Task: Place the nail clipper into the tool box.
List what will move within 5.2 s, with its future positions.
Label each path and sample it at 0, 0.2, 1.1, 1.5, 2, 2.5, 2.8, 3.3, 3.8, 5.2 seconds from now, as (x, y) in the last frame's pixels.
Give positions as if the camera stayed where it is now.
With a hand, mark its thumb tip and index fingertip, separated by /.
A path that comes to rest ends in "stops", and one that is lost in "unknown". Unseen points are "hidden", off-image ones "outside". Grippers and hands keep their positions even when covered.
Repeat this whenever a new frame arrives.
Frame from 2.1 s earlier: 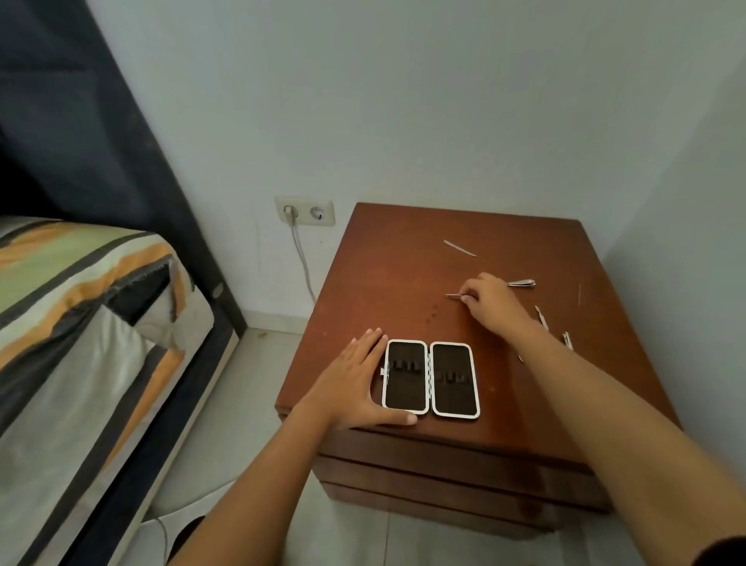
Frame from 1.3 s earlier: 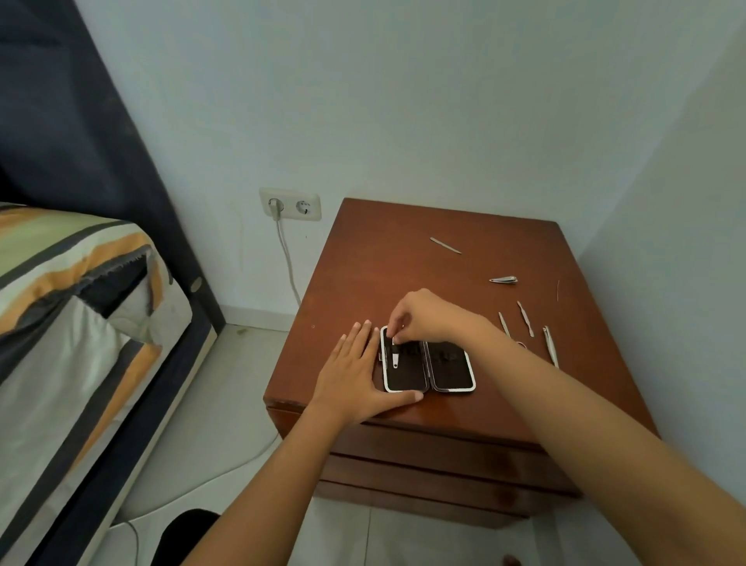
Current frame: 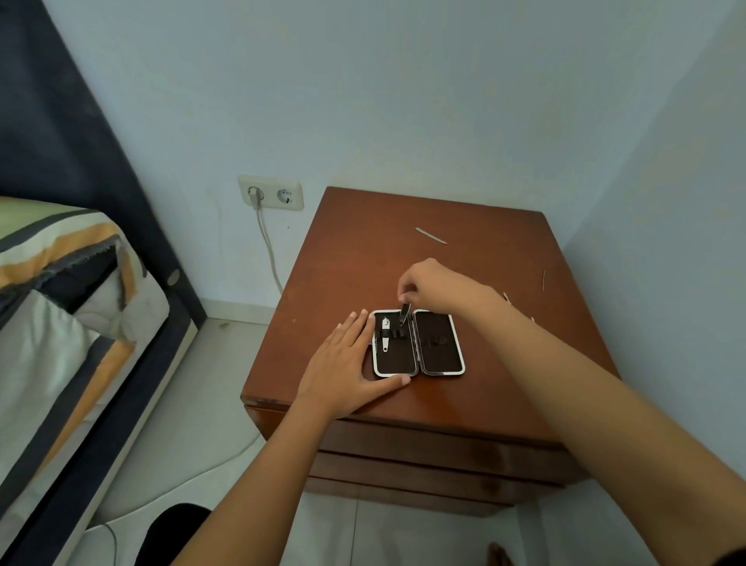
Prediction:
silver nail clipper: (404, 314) (402, 328) stops
small silver scissors: hidden hidden (493, 325) (445, 342) (406, 362) (407, 360) (400, 349) stops
silver tweezers: (537, 337) (537, 337) (537, 337) (537, 337) (537, 337) (537, 337) (537, 337) (537, 337) (532, 312) (438, 341)
left hand: (409, 377)/(374, 307) (409, 376)/(374, 306) (406, 377)/(377, 310) (399, 375)/(375, 314) (391, 370)/(375, 319) stops
right hand: (405, 294)/(402, 303) (396, 309)/(391, 313) (504, 335)/(502, 344) (459, 356)/(461, 372) (414, 378)/(433, 386) (412, 370)/(431, 378) (411, 353)/(414, 364) (462, 341)/(454, 328) (537, 320)/(536, 321) (444, 291)/(447, 267)

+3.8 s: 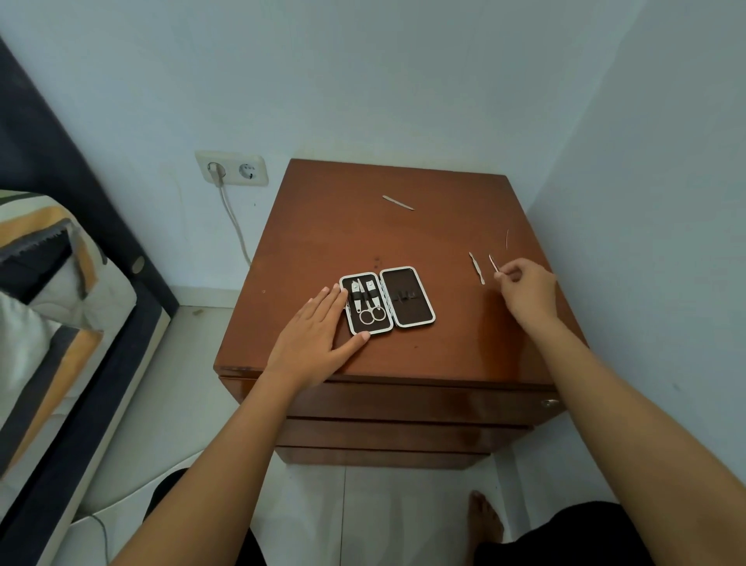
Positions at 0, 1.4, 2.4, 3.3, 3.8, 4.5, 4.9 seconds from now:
silver tweezers: (495, 267) (406, 299) stops
flat metal nail file: (397, 202) (397, 202) hidden (427, 262) (407, 312) (395, 302) (395, 302)
right hand: (500, 274)/(500, 276) (412, 254)/(414, 231) (427, 261)/(428, 265) (439, 267)/(440, 271) (413, 323)/(410, 316) (454, 282)/(456, 277) (474, 270)/(476, 282)

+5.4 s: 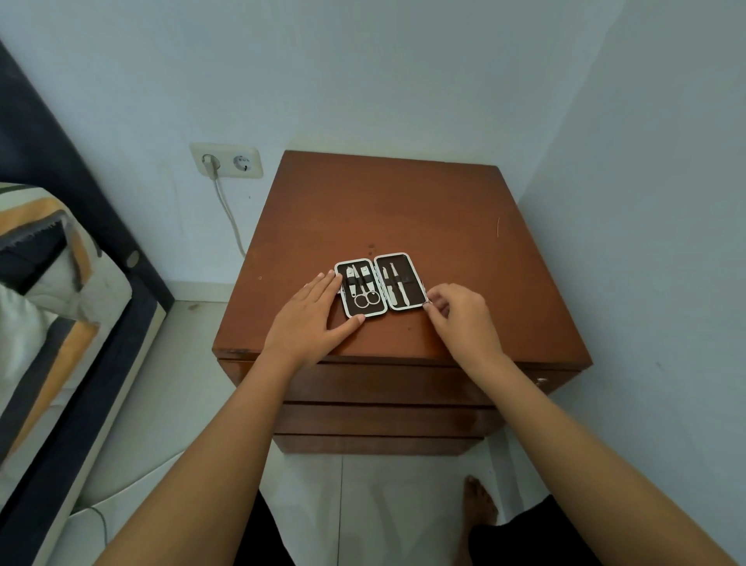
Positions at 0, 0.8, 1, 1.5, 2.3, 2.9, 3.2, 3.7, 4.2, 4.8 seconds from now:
metal cuticle pusher: (423, 298) (414, 291) (409, 279) (416, 276) stops
thin metal ear pick: (498, 226) (498, 226) (498, 226) (491, 248) (477, 288) (460, 286) (419, 290) (410, 287) stops
right hand: (429, 302)/(426, 297) (420, 301)/(422, 297) (404, 305)/(414, 281) (473, 242)/(498, 223) (476, 313)/(479, 289) (471, 288)/(470, 298) (430, 296)/(426, 297) (418, 292)/(414, 297) (417, 304)/(415, 292) (425, 290)/(424, 282)

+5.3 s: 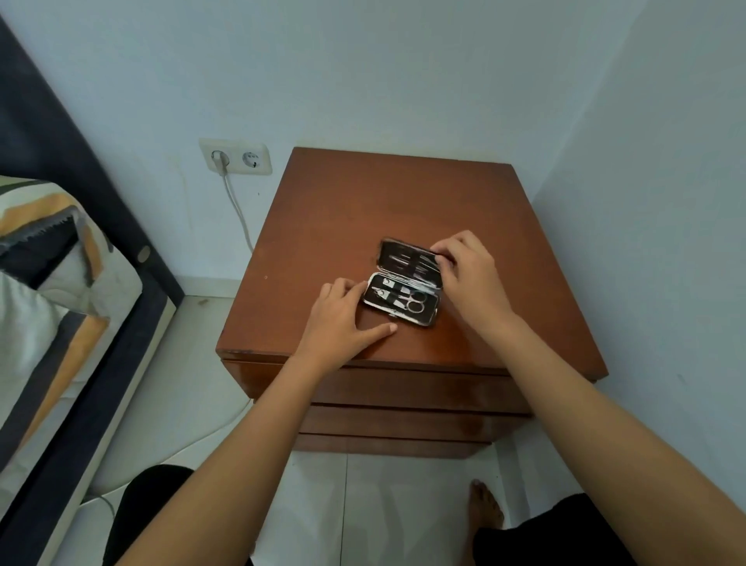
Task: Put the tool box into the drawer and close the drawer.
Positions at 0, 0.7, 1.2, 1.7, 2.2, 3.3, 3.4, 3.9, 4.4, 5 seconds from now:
checkered manicure case: (406, 284) (405, 290) (408, 292) (408, 292) (408, 292) (398, 324) (398, 360) (398, 431) (425, 495) (426, 480)
wooden drawer with lock: (408, 387) (408, 387) (404, 391) (401, 425) (404, 518) (408, 499) (408, 499) (408, 499) (408, 499) (406, 477)
left hand: (395, 321)/(367, 277) (383, 296)/(366, 278) (235, 344)/(216, 332) (226, 398)/(205, 382) (179, 550)/(153, 515) (337, 322)/(316, 282) (337, 322)/(315, 283) (335, 327)/(313, 292) (361, 494)/(357, 448) (359, 518)/(355, 488)
right hand: (443, 254)/(432, 252) (422, 298)/(425, 288) (593, 381)/(605, 373) (603, 428)/(616, 417) outside/(675, 557) (374, 341)/(382, 293) (372, 384)/(379, 324) (383, 459)/(386, 401) (429, 521)/(426, 486) (445, 525)/(434, 505)

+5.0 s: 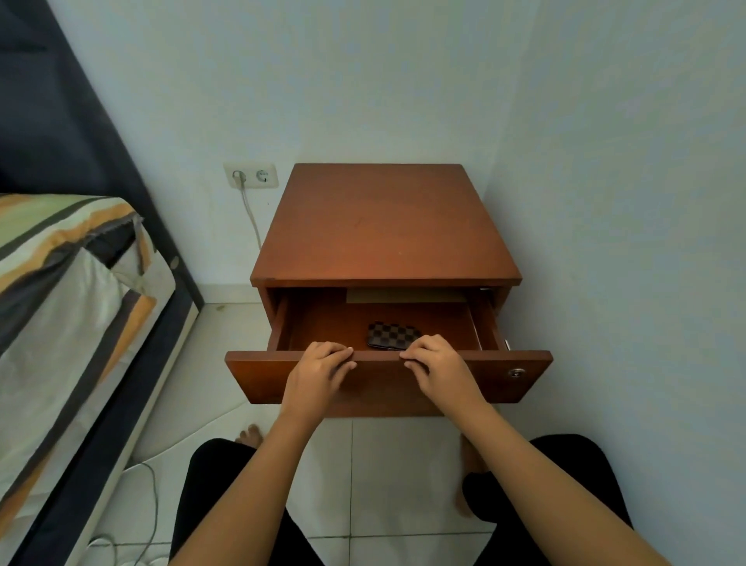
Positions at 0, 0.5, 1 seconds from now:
wooden drawer with lock: (388, 365) (385, 324) (386, 314)
left hand: (352, 365)/(348, 351) (353, 308)/(347, 288) (351, 292)/(349, 272)
right hand: (408, 362)/(400, 353) (404, 305)/(404, 285) (407, 292)/(407, 273)

